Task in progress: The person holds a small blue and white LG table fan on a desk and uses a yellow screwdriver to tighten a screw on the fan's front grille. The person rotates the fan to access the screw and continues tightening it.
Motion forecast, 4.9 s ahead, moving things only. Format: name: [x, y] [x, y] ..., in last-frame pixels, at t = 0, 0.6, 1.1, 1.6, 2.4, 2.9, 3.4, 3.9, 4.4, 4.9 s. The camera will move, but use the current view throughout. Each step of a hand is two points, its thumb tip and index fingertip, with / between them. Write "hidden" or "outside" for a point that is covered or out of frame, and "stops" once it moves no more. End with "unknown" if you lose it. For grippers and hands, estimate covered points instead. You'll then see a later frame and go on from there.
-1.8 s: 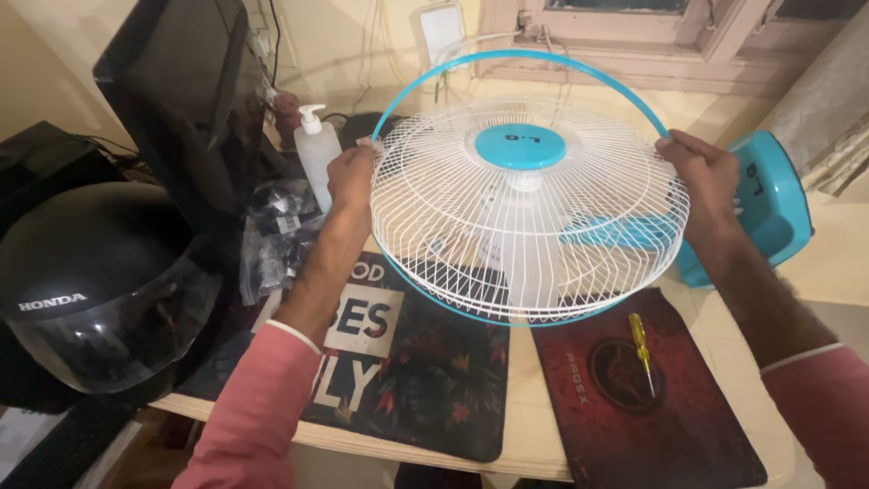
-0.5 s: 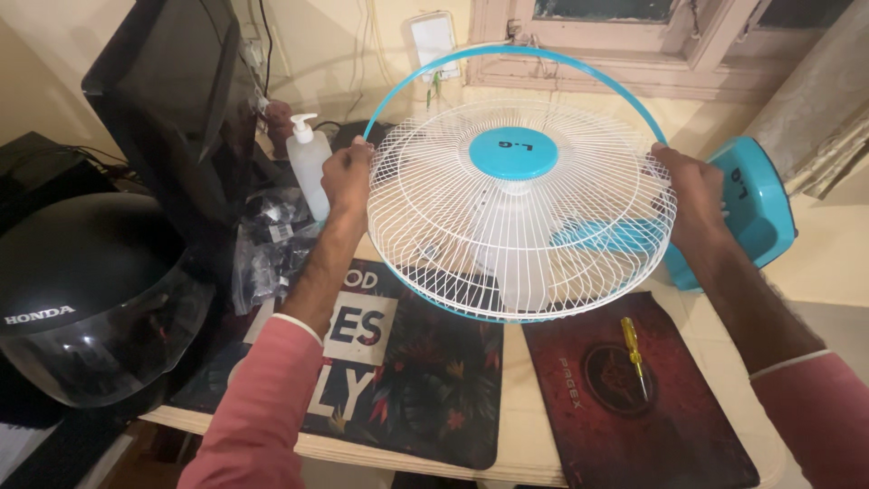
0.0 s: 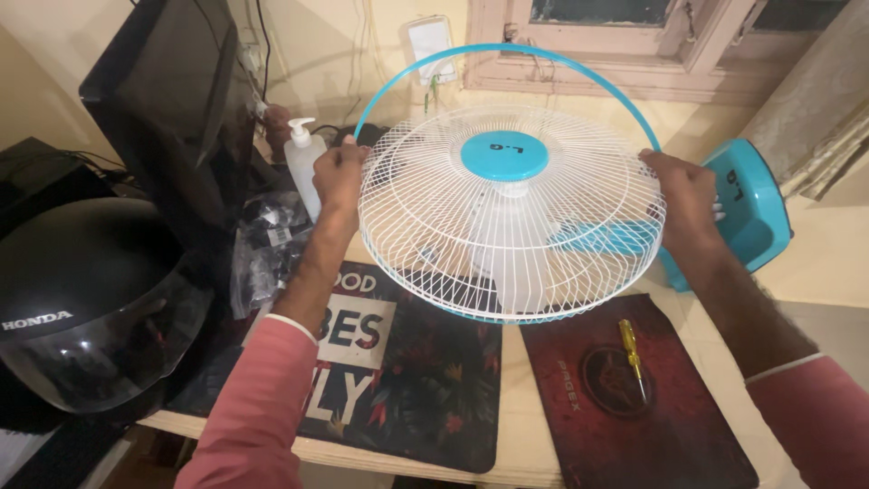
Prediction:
blue plastic rim ring: [509, 183] [511, 190] [515, 201] [509, 211] [506, 222] [503, 219] [508, 220] [516, 222] [513, 226] [504, 234]
left hand: [352, 139]/[366, 154] [357, 143]/[364, 154] [367, 146]/[359, 160] [369, 149]/[375, 164] [371, 155]/[378, 166] [359, 173]/[370, 176] [362, 181]/[373, 179] [362, 177]/[381, 195] [377, 202]/[387, 206] [347, 189]/[373, 198]
right hand: [653, 152]/[639, 161] [661, 150]/[650, 152] [662, 161]/[630, 150] [648, 155]/[626, 160] [645, 157]/[624, 165] [666, 201]/[642, 184] [660, 192]/[637, 188] [666, 183]/[649, 179] [651, 172]/[642, 185] [672, 174]/[641, 196]

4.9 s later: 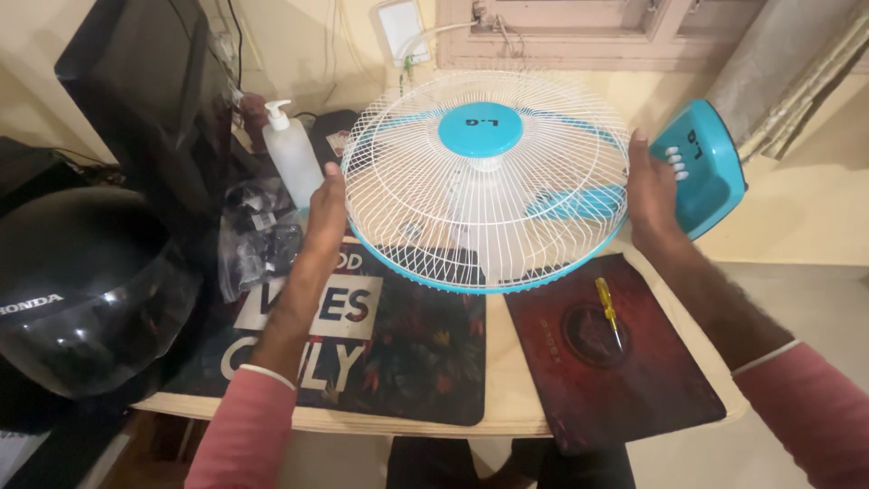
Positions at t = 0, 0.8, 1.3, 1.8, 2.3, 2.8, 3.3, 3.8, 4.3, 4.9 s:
blue plastic rim ring: [486, 202] [492, 188] [490, 187] [495, 190] [494, 190] [490, 187] [491, 189] [497, 190] [494, 187] [495, 180]
white wire fan grille with blue LG cap: [485, 183] [490, 180] [491, 181] [496, 183] [495, 182] [493, 179] [491, 182] [501, 177] stops
left hand: [331, 165]/[358, 175] [338, 160]/[365, 173] [341, 164]/[361, 172] [343, 173]/[351, 177] [341, 171]/[353, 178] [320, 154]/[357, 164] [344, 154]/[364, 163] [352, 152]/[363, 163] [349, 155]/[361, 161] [343, 163]/[355, 162]
right hand: [641, 135]/[615, 160] [649, 144]/[625, 160] [650, 154]/[623, 163] [654, 156]/[626, 164] [650, 161]/[622, 171] [645, 163]/[622, 165] [620, 121]/[609, 135] [596, 77]/[587, 98] [577, 125]/[569, 121] [594, 102]/[596, 116]

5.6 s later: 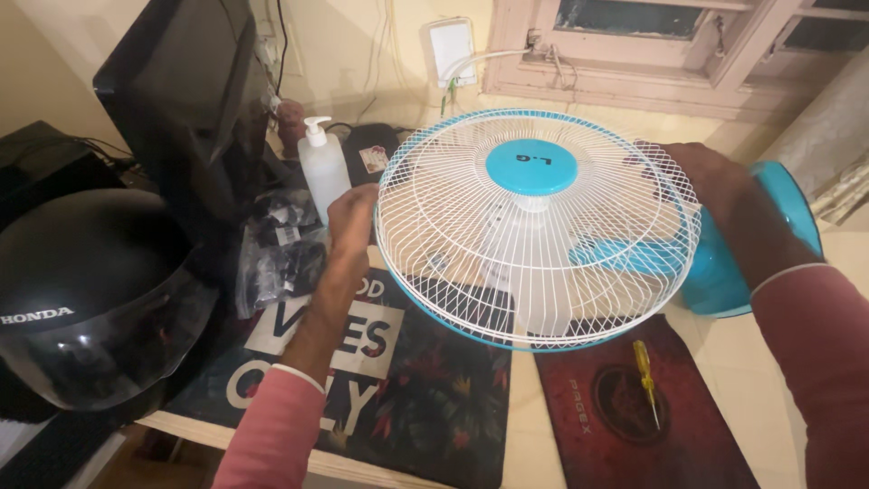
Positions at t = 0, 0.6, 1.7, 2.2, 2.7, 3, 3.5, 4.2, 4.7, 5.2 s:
left hand: [375, 189]/[382, 185] [389, 176]/[402, 183] [367, 185]/[394, 199] [376, 205]/[388, 204] [375, 189]/[390, 192] [368, 179]/[387, 186] [396, 175]/[393, 208] [391, 177]/[401, 199] [389, 179]/[373, 182] [394, 195]/[379, 188]
right hand: [651, 171]/[636, 157] [632, 178]/[611, 163] [640, 158]/[623, 162] [642, 168]/[632, 168] [651, 176]/[642, 163] [654, 174]/[642, 159] [656, 163]/[643, 166] [647, 185]/[637, 176] [655, 203]/[639, 171] [659, 150]/[638, 149]

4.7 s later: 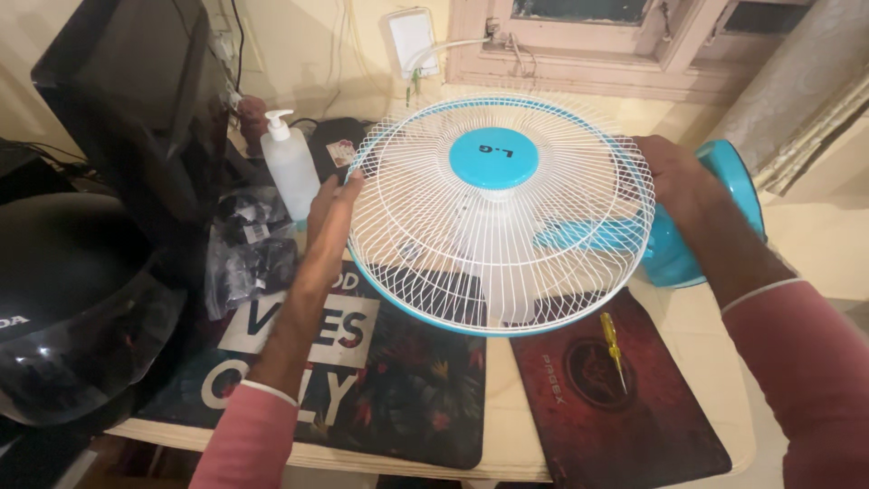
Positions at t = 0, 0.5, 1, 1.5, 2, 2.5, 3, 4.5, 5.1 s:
blue plastic rim ring: [498, 217] [497, 218] [499, 221] [501, 225] [499, 240] [501, 238] [497, 228] [497, 222] [496, 219]
left hand: [354, 172]/[337, 176] [360, 189]/[344, 182] [349, 183]/[359, 176] [349, 188]/[359, 176] [353, 195]/[364, 179] [355, 194]/[367, 186] [353, 194]/[359, 174] [344, 174]/[371, 173] [344, 169]/[371, 167]
right hand: [614, 182]/[598, 152] [615, 131]/[595, 130] [624, 123]/[598, 136] [624, 129]/[604, 142] [644, 196]/[626, 201] [644, 197]/[625, 198] [643, 191]/[624, 187] [639, 175]/[621, 181] [635, 171]/[621, 186]

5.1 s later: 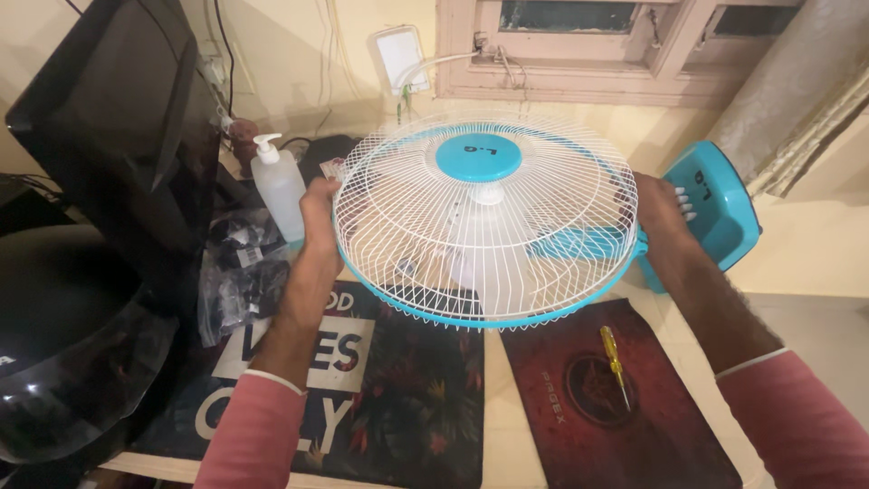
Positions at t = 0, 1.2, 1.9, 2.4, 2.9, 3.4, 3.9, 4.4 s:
left hand: [333, 179]/[361, 176] [332, 173]/[360, 162] [337, 166]/[370, 171] [334, 181]/[364, 159] [339, 175]/[354, 162] [342, 171]/[367, 169] [343, 165]/[366, 163] [341, 159]/[365, 154]
right hand: [625, 171]/[613, 187] [626, 155]/[600, 162] [626, 156]/[599, 158] [621, 156]/[598, 162] [614, 155]/[592, 167] [616, 154]/[592, 168] [612, 143]/[592, 163] [610, 141]/[585, 157]

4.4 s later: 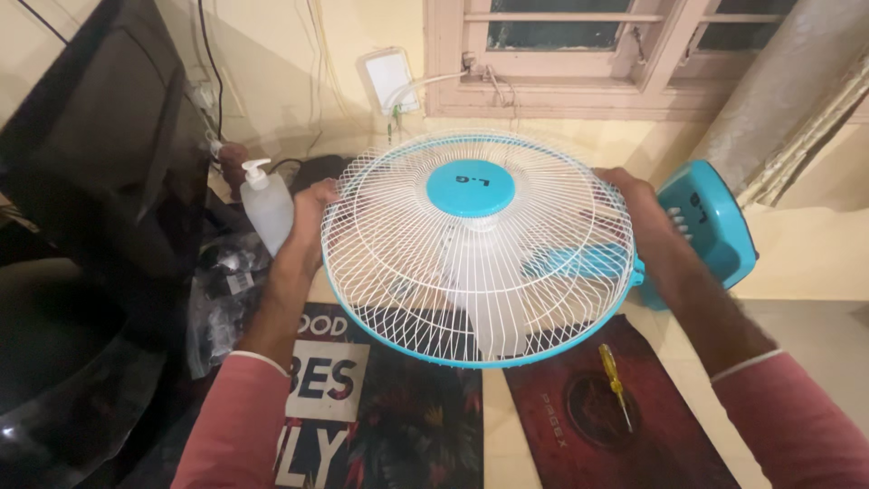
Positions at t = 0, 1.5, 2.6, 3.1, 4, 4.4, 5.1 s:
left hand: [335, 193]/[359, 187] [339, 198]/[362, 180] [335, 196]/[354, 175] [336, 196]/[355, 176] [340, 192]/[350, 165] [345, 192]/[367, 164] [343, 191]/[370, 166]
right hand: [606, 174]/[582, 188] [586, 181]/[574, 177] [583, 136]/[563, 157] [573, 135]/[559, 157] [567, 159]/[550, 135] [565, 150]/[561, 154] [566, 170]/[557, 154]

